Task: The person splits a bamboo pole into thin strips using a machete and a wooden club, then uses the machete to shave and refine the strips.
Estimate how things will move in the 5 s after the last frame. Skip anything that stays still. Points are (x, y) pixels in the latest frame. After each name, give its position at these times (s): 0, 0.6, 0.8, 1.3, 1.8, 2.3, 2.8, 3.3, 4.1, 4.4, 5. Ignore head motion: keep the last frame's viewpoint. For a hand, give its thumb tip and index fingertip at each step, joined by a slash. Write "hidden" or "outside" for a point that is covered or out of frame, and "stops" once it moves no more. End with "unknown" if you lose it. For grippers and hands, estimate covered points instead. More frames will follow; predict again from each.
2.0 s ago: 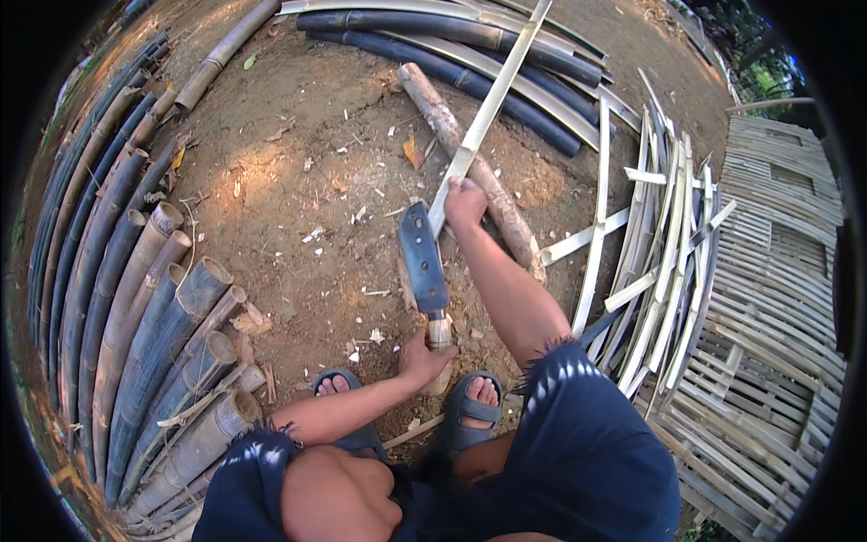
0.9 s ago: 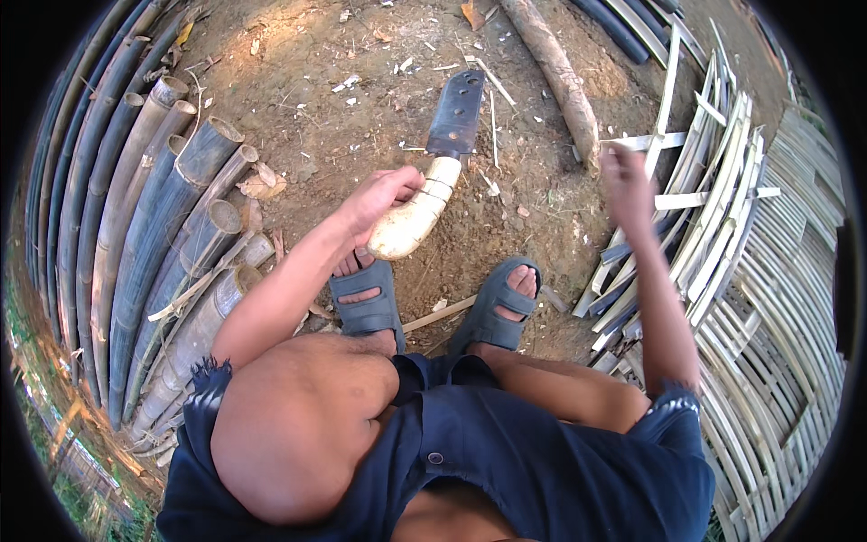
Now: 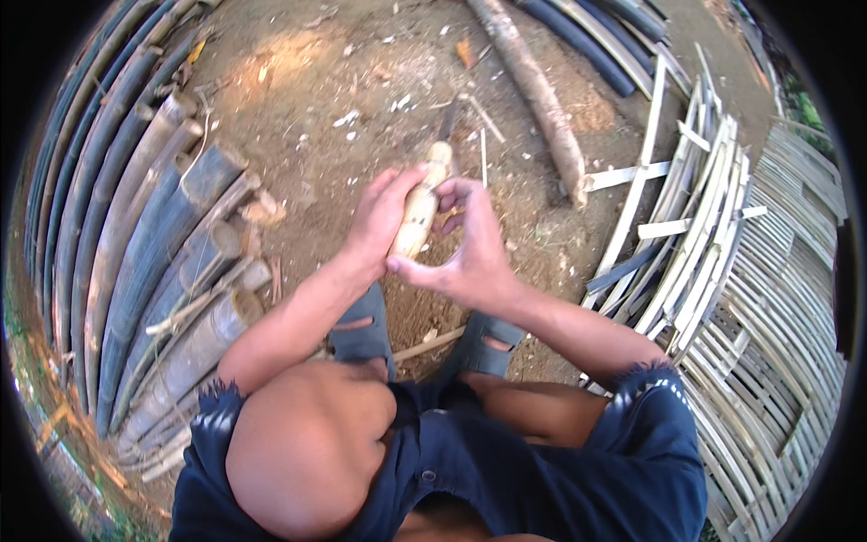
machete with wooden handle: (438, 156) (432, 156) (426, 149) (416, 131) (406, 132) (404, 123) (407, 116) (381, 118) (355, 84) (381, 76) (416, 67)
dark half-round bamboo pole: (576, 38) (576, 38) (576, 38) (576, 38) (576, 38) (576, 38) (576, 38) (576, 38) outside (494, 6) outside
left hand: (412, 172)/(420, 185) (372, 163)/(388, 184) (370, 163)/(387, 180) (370, 145)/(402, 157) (366, 143)/(392, 160) (344, 135)/(361, 149) (361, 141)/(373, 151) (349, 122)/(367, 131) (282, 111)/(288, 107) (317, 99)/(305, 94) (396, 89)/(371, 67)
right hand: (392, 268)/(438, 192) (382, 250)/(426, 180) (377, 248)/(423, 176) (363, 225)/(412, 167) (350, 227)/(399, 174) (350, 219)/(393, 149) (299, 208)/(316, 137) (112, 391)/(176, 447) (600, 84)/(615, 94) (612, 90)/(611, 112) outside

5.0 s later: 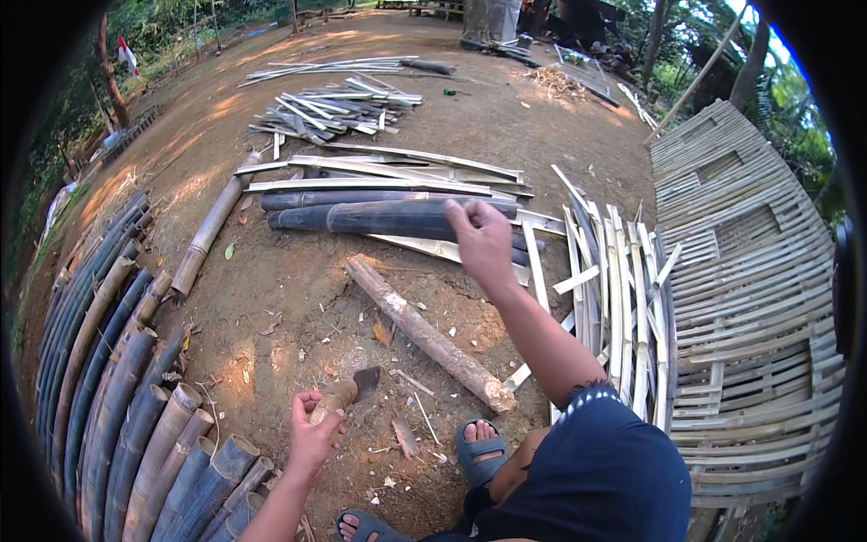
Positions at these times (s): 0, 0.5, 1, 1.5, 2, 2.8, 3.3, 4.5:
machete with wooden handle: (347, 392) (329, 454) (93, 492) (180, 451) (273, 470) (304, 470) (122, 426) hidden
dark half-round bamboo pole: (373, 217) (196, 220) (195, 182) (217, 189) (176, 201) (191, 200) (227, 170) (218, 173)
left hand: (340, 413)/(321, 398) (326, 464)/(316, 444) unknown
right hand: (455, 204)/(464, 228) (67, 202)/(72, 188) unknown

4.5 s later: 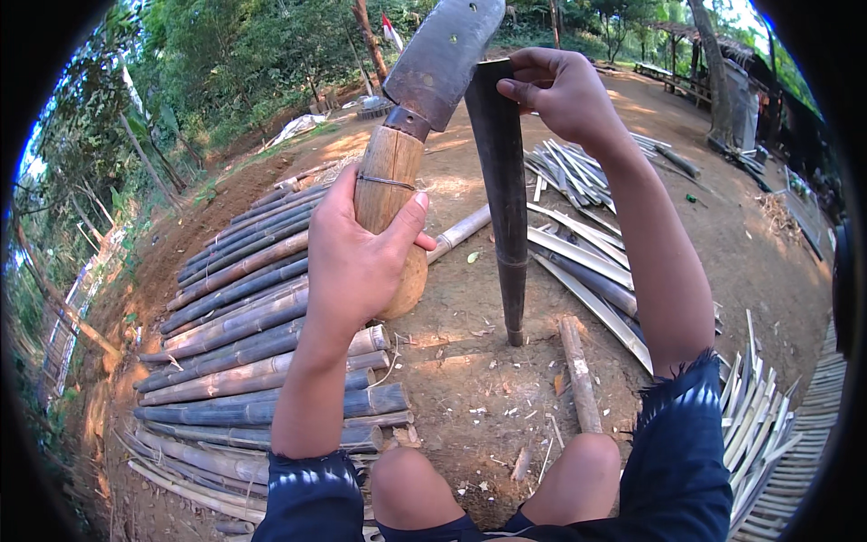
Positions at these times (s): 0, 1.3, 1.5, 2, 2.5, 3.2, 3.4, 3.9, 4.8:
machete with wooden handle: (406, 129) (375, 125) (363, 120) (380, 124) (381, 116) (375, 115) (365, 124) (353, 128) (401, 100)
wooden log club: (581, 379) (581, 379) (581, 379) (581, 379) (581, 379) (581, 379) (581, 379) (581, 379) (703, 172)
left hand: (426, 195)/(405, 181) (390, 195)/(372, 180) (383, 191)/(364, 175) (397, 193)/(376, 179) (397, 188)/(380, 175) (387, 187)/(369, 173) (378, 198)/(361, 179) (371, 199)/(351, 178) (392, 172)/(368, 147)
right hand: (498, 86)/(504, 65) (481, 84)/(485, 65) (485, 83)/(489, 63) (485, 85)/(489, 64) (489, 83)/(493, 63) (486, 90)/(494, 64) (568, 216)/(577, 202) (578, 435)/(602, 415) (670, 236)/(701, 209)

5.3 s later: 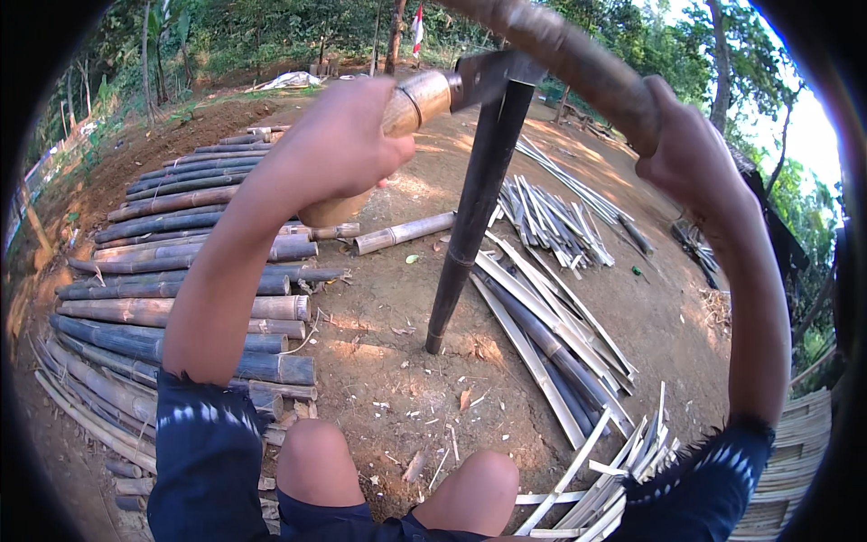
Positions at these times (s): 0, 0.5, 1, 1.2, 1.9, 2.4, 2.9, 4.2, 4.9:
machete with wooden handle: (451, 92) (472, 108) (456, 149) (476, 139) (475, 215) (464, 258) (434, 313) (429, 319) (429, 321)
wooden log club: (596, 75) (717, 120) (677, 174) (686, 137) (672, 215) (612, 259) (525, 314) (482, 363) (491, 373)
dark half-round bamboo pole: (474, 217) (494, 222) (490, 222) (506, 223) (517, 241) (519, 252) (542, 261) (488, 271) (510, 283)
left hand: (428, 153)/(410, 134) (429, 159)/(410, 137) (411, 184)/(398, 159) (424, 175)/(423, 144) (432, 245)/(427, 219) (427, 286)/(422, 257) (403, 314)/(404, 303) (405, 333)/(407, 317) (406, 329)/(408, 316)
right hand: (676, 124)/(674, 70) (696, 117)/(713, 97) (668, 167)/(692, 145) (674, 114)/(689, 119) (690, 181)/(704, 183) (629, 262)/(645, 242) (536, 346)/(555, 319) (468, 365)/(494, 358) (483, 371)/(508, 359)

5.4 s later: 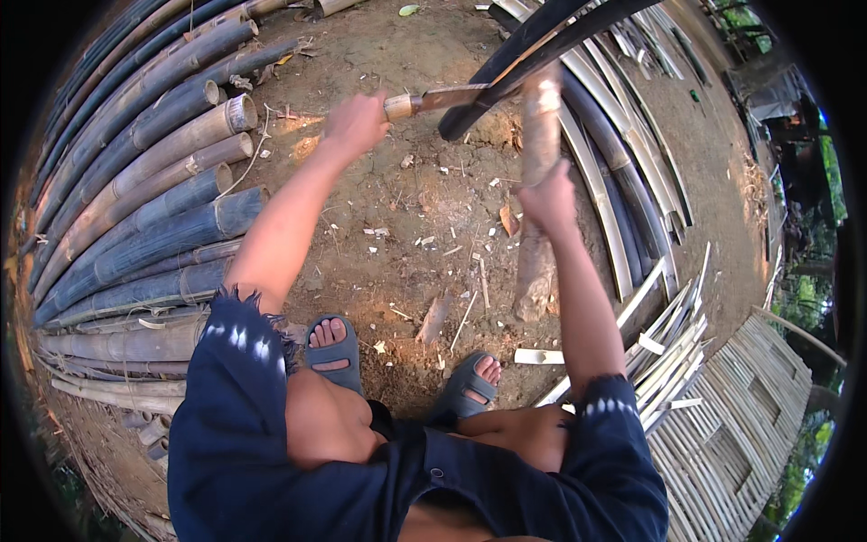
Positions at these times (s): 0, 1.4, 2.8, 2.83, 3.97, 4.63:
machete with wooden handle: (416, 104) (402, 141) (355, 171) (354, 172) (364, 192) (362, 198)
wooden log club: (539, 190) (488, 209) stops
dark half-round bamboo pole: (535, 47) (518, 6) stops
dark-backed split bamboo strip: hidden (473, 71) (474, 69) (474, 70) (545, 153) hidden
left hand: (376, 126)/(374, 107) (365, 159)/(368, 143) (333, 199)/(326, 172) (332, 200)/(324, 174) (352, 221)/(345, 217) (360, 224)/(353, 227)
right hand: (533, 178)/(568, 165) (461, 184)/(488, 175) (465, 143)/(476, 144) (465, 143)/(475, 145) (558, 281)/(566, 300) (544, 461)/(542, 472)

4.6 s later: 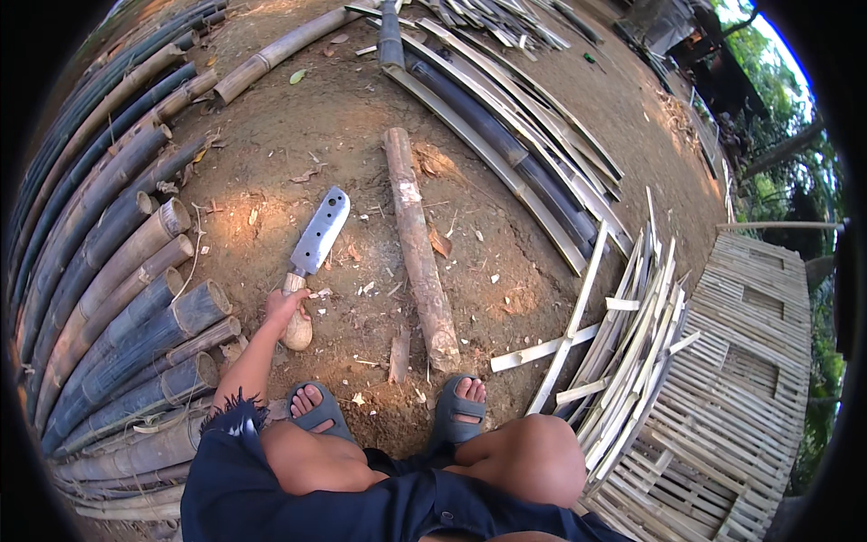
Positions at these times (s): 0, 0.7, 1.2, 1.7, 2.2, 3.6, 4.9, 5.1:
machete with wooden handle: (302, 267) (312, 278) (201, 338) hidden hidden hidden hidden hidden
dark half-round bamboo pole: (390, 34) (386, 37) (455, 30) hidden hidden hidden (155, 49) (116, 124)
left hand: (307, 292)/(302, 297) (312, 309)/(305, 309) (238, 401)/(230, 392) unknown
right hand: (566, 454)/(569, 465) (406, 76)/(422, 46) (517, 95)/(499, 49) unknown

